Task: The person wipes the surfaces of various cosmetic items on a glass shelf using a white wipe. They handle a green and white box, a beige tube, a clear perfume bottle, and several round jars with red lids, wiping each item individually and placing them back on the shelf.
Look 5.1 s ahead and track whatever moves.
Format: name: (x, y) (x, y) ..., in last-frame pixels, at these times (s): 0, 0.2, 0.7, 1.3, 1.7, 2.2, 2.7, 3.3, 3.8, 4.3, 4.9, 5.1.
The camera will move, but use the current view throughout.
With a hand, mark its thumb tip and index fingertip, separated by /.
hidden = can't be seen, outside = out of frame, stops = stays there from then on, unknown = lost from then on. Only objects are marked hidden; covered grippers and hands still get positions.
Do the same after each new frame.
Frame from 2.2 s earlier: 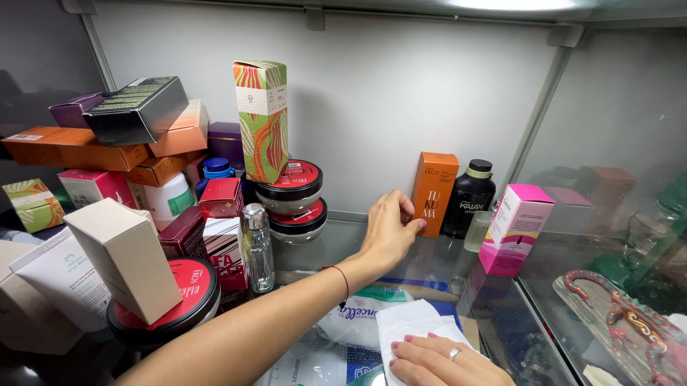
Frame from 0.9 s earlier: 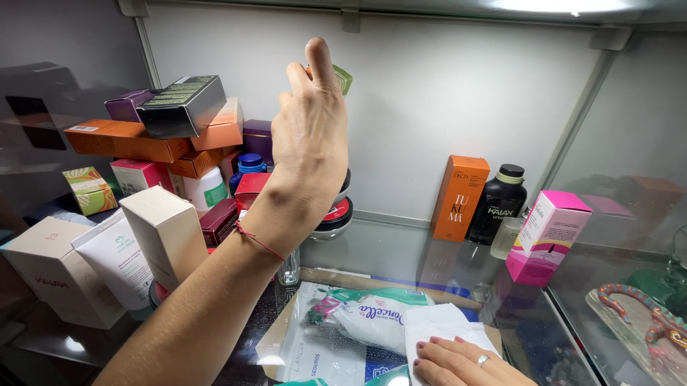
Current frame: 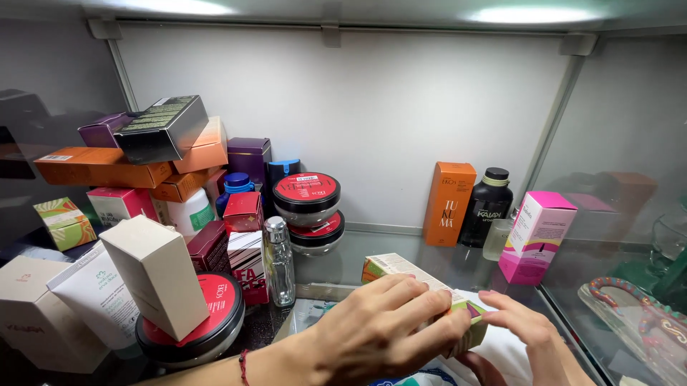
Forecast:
tall green patterned box: (421, 294) (420, 295) (417, 290) (419, 295) (417, 293) (423, 294) (421, 296) (396, 269) (383, 267) (358, 256) stops
beige tube with black cap: hidden hidden hidden hidden hidden hidden hidden (474, 314) (522, 328) (486, 334) (424, 296) (417, 297)
white paper wipe: (496, 341) (496, 341) (496, 341) (496, 341) (496, 341) (496, 341) (496, 341) (496, 341) (496, 341) (496, 341) (496, 341) (466, 334)
left hand: (457, 324)/(465, 312) (454, 328)/(460, 318) (446, 317)/(460, 310) (460, 339)/(463, 326) (459, 336)/(462, 322) (453, 342)/(448, 337) (460, 346)/(452, 345) (440, 294)/(458, 280) (411, 273)/(414, 261) (459, 336)/(471, 287) (422, 272)/(448, 289) (412, 260)/(446, 298)
right hand: (467, 352)/(489, 309) (466, 359)/(474, 319) (464, 350)/(478, 364) outside/(471, 333) (499, 370)/outside (471, 384)/(463, 361) (477, 371)/(476, 327) (516, 346)/(524, 323) (590, 353)/(600, 338) (561, 332)/(542, 318) (465, 384)/(462, 328) (504, 360)/(462, 342)

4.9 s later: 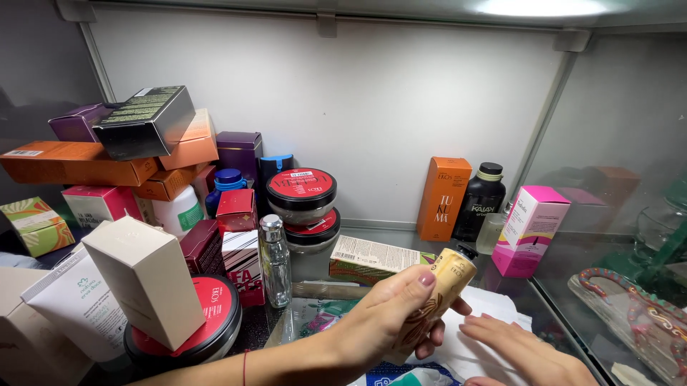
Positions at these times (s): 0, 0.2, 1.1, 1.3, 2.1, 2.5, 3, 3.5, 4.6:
beige tube with black cap: (435, 298) (427, 299) (391, 318) (423, 309) (404, 315) (403, 320) (413, 261) (408, 285) (437, 298)
white paper wipe: (483, 327) (482, 336) (434, 287) (468, 265) (458, 277) (444, 287) (413, 310) (481, 275) (489, 278)
left hand: (434, 273)/(458, 290) (422, 261)/(456, 299) (407, 253)/(443, 271) (419, 264)/(455, 277) (411, 247)/(453, 295) (421, 256)/(463, 283) (373, 224)/(445, 253) (409, 245)/(433, 277) (459, 316)/(462, 275)
right hand: (471, 382)/(466, 327) (510, 357)/(467, 342) (437, 367)/(413, 316) (482, 307)/(455, 281) (451, 336)/(446, 315) (449, 346)/(433, 316) (407, 385)/(383, 345) (497, 355)/(460, 315) (503, 343)/(487, 310)

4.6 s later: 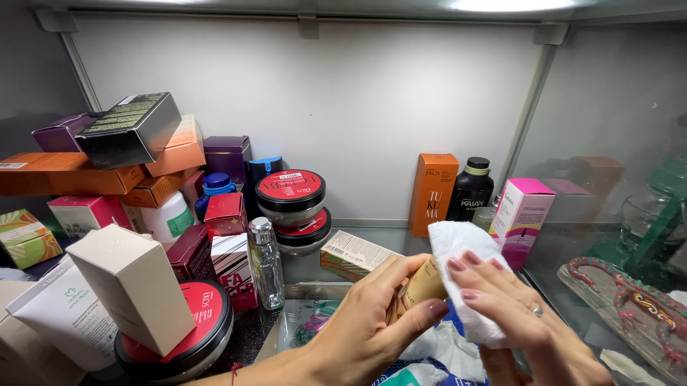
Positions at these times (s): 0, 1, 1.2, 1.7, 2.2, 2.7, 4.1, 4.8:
tall green patterned box: (357, 257) (357, 257) (357, 257) (393, 287) (390, 275) (407, 292) (426, 327) (433, 322)
beige tube with black cap: (421, 289) (494, 295) (541, 285) (502, 277) (507, 286) (534, 299) hidden hidden
white paper wipe: (469, 268) (575, 344) (574, 362) (587, 345) (578, 354) (577, 360) (578, 362) (555, 361)
left hand: (442, 306)/(445, 267) (448, 339)/(405, 221) (409, 302)/(404, 238) (419, 311)/(380, 279) (421, 302)/(385, 258) (442, 330)/(413, 273) (463, 352)/(475, 298) (458, 342)/(468, 282)
right hand: (483, 329)/(466, 299) (534, 298)/(542, 287) (585, 309)/(609, 305) (558, 291)/(584, 283) (598, 296)/(597, 285) (656, 305)/(624, 295) (516, 345)/(526, 285) (498, 343)/(485, 298)

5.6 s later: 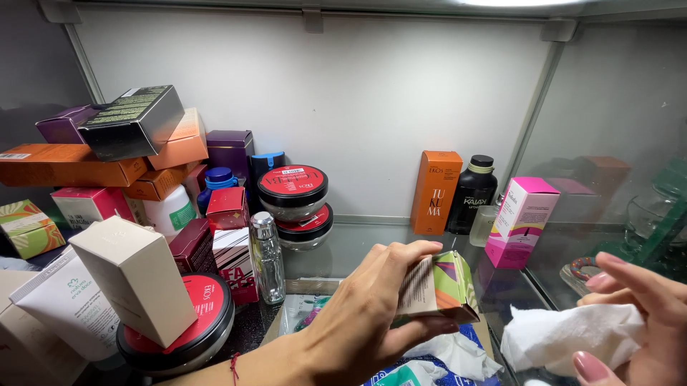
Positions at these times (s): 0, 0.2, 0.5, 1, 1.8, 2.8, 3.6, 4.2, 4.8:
tall green patterned box: (432, 287) (428, 279) (423, 280) (411, 301) (383, 257) (413, 303) (382, 250) (390, 246) (489, 250)
white paper wipe: (569, 335) (553, 300) (454, 253) (458, 229) hidden (449, 236) (367, 321) (398, 310) (392, 368)
left hand: (452, 328)/(436, 246) (440, 312)/(427, 234) (435, 303)/(429, 244) (400, 248)/(428, 251) (366, 218)/(375, 206) (428, 277)/(429, 245) (381, 226)/(403, 242) (366, 217)/(415, 226) (502, 234)/(479, 201)
right hand: (574, 343)/(603, 258) (548, 306)/(578, 241) (483, 275)/(466, 252) (487, 294)/(469, 254) unknown

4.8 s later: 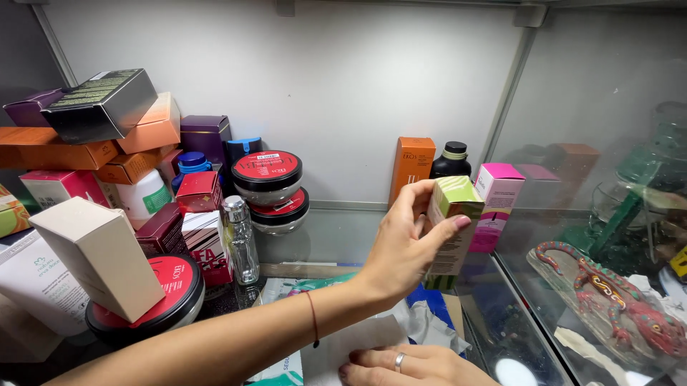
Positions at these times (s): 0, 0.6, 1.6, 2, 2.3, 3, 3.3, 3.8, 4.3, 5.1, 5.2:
tall green patterned box: (451, 234) (513, 222) (505, 221) stops
white paper wipe: (354, 345) (366, 351) (371, 315) (382, 303) (388, 301) (422, 232) (374, 225) (376, 244) (356, 245) (361, 237) (361, 236)
clear perfume bottle with silver cap: (242, 243) (242, 243) hidden hidden (265, 270) (354, 264) (356, 265) (356, 266) (354, 243) (350, 205) (350, 200)
left hand: (462, 218)/(446, 186) (509, 262)/(479, 229) (238, 194)/(252, 197) (227, 222)/(248, 208) (251, 234)/(284, 218) (380, 286)/(346, 209) (370, 283)/(362, 235) (370, 279)/(378, 249) (353, 297)/(371, 289) (310, 210)/(354, 221) (306, 206)/(340, 208)
right hand: outside/(347, 374) outside/(347, 374) (373, 359)/(359, 337) (377, 339)/(372, 322) (380, 352)/(370, 323) (458, 271)/(430, 223) (430, 283)/(378, 242) (423, 281)/(379, 255) (347, 317)/(322, 270) (331, 342)/(323, 267) (332, 324)/(322, 267)

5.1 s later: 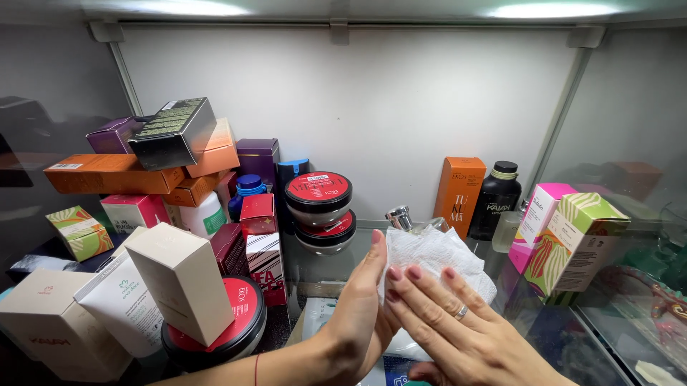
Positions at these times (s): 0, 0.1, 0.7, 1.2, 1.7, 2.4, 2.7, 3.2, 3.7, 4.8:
white paper wipe: (432, 263) (432, 261) (429, 285) (420, 278) (434, 244) (454, 268) (451, 306) (417, 351) (421, 354) (415, 355)
clear perfume bottle with silver cap: (413, 228) (413, 224) (415, 247) (409, 261) (402, 277) (412, 257) (390, 246) (435, 249) (466, 242) (465, 235)
left hand: (377, 234)/(417, 244) (375, 231)/(401, 231) (371, 230)/(417, 237) (386, 241)/(433, 252) (385, 230)/(445, 230) (401, 234)/(421, 229) (383, 226)/(384, 225) (438, 246)/(423, 219) (471, 242)/(459, 217) (462, 239)/(435, 218)
right hand: (406, 373)/(395, 294) (405, 353)/(394, 293) (430, 342)/(386, 320) (444, 359)/(417, 321) (450, 320)/(433, 262) (465, 309)/(453, 240) (470, 327)/(444, 285) outside/(412, 379) outside/(415, 379) outside/(410, 384)

